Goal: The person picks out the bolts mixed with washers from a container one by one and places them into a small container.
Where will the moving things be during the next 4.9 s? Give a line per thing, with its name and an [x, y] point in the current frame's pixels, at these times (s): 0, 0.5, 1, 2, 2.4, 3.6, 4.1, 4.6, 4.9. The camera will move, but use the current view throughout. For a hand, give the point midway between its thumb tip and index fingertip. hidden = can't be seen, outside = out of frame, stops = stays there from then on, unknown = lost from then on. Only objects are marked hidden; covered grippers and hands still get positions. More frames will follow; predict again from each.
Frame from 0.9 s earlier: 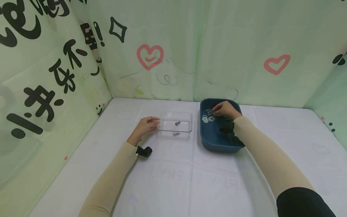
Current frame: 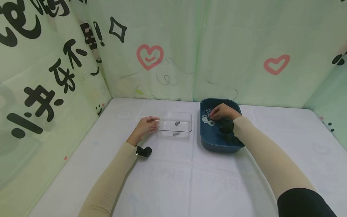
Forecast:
small silver bolt: [209, 116] [208, 115] [207, 113] [204, 114] stops
right hand: [214, 117] [214, 115] [213, 115] [209, 115] stops

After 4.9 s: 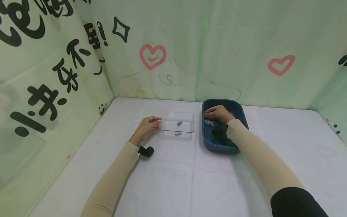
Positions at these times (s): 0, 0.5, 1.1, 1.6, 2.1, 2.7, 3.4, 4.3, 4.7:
small silver bolt: [205, 114] [205, 114] [207, 110] [209, 108] [210, 107] [208, 106] [202, 108] [191, 112] [188, 113]
right hand: [209, 115] [209, 115] [211, 111] [213, 108] [214, 106] [212, 105] [206, 108] [196, 112] [193, 113]

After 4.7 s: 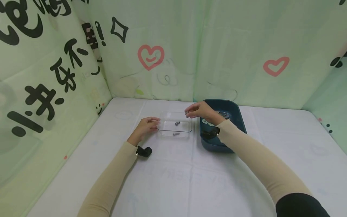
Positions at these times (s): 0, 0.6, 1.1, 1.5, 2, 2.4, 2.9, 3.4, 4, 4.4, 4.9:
small silver bolt: [186, 113] [184, 114] [184, 120] [180, 132] stops
right hand: [191, 114] [189, 115] [189, 117] [189, 116] [191, 114] [196, 112] [207, 107] [217, 104] [221, 107] stops

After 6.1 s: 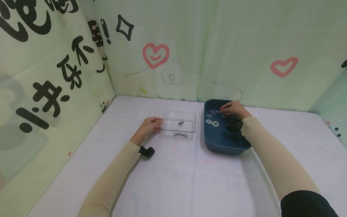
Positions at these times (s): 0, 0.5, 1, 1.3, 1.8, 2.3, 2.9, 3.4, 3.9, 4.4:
small silver bolt: [218, 113] [218, 113] [218, 113] [217, 116] [215, 117] [214, 119] [214, 120] [215, 120] [214, 120] [213, 114]
right hand: [224, 110] [223, 111] [223, 114] [222, 115] [220, 117] [217, 119] [218, 119] [220, 120] [219, 120] [218, 116]

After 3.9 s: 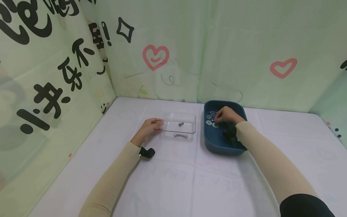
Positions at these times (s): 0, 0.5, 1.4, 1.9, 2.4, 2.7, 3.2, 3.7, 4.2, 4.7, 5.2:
small silver bolt: [214, 121] [213, 115] [215, 105] [217, 101] [213, 99] [208, 99] [200, 100] [193, 105] [189, 111] [186, 114] [187, 120]
right hand: [219, 121] [218, 116] [220, 108] [221, 104] [217, 102] [213, 102] [205, 103] [198, 108] [195, 112] [193, 115] [192, 116]

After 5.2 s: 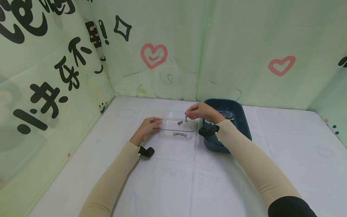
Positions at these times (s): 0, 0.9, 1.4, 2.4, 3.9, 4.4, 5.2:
small silver bolt: [186, 119] [186, 130] stops
right hand: [190, 114] [190, 114] [198, 109] [218, 102] [223, 108] [224, 108] [221, 112]

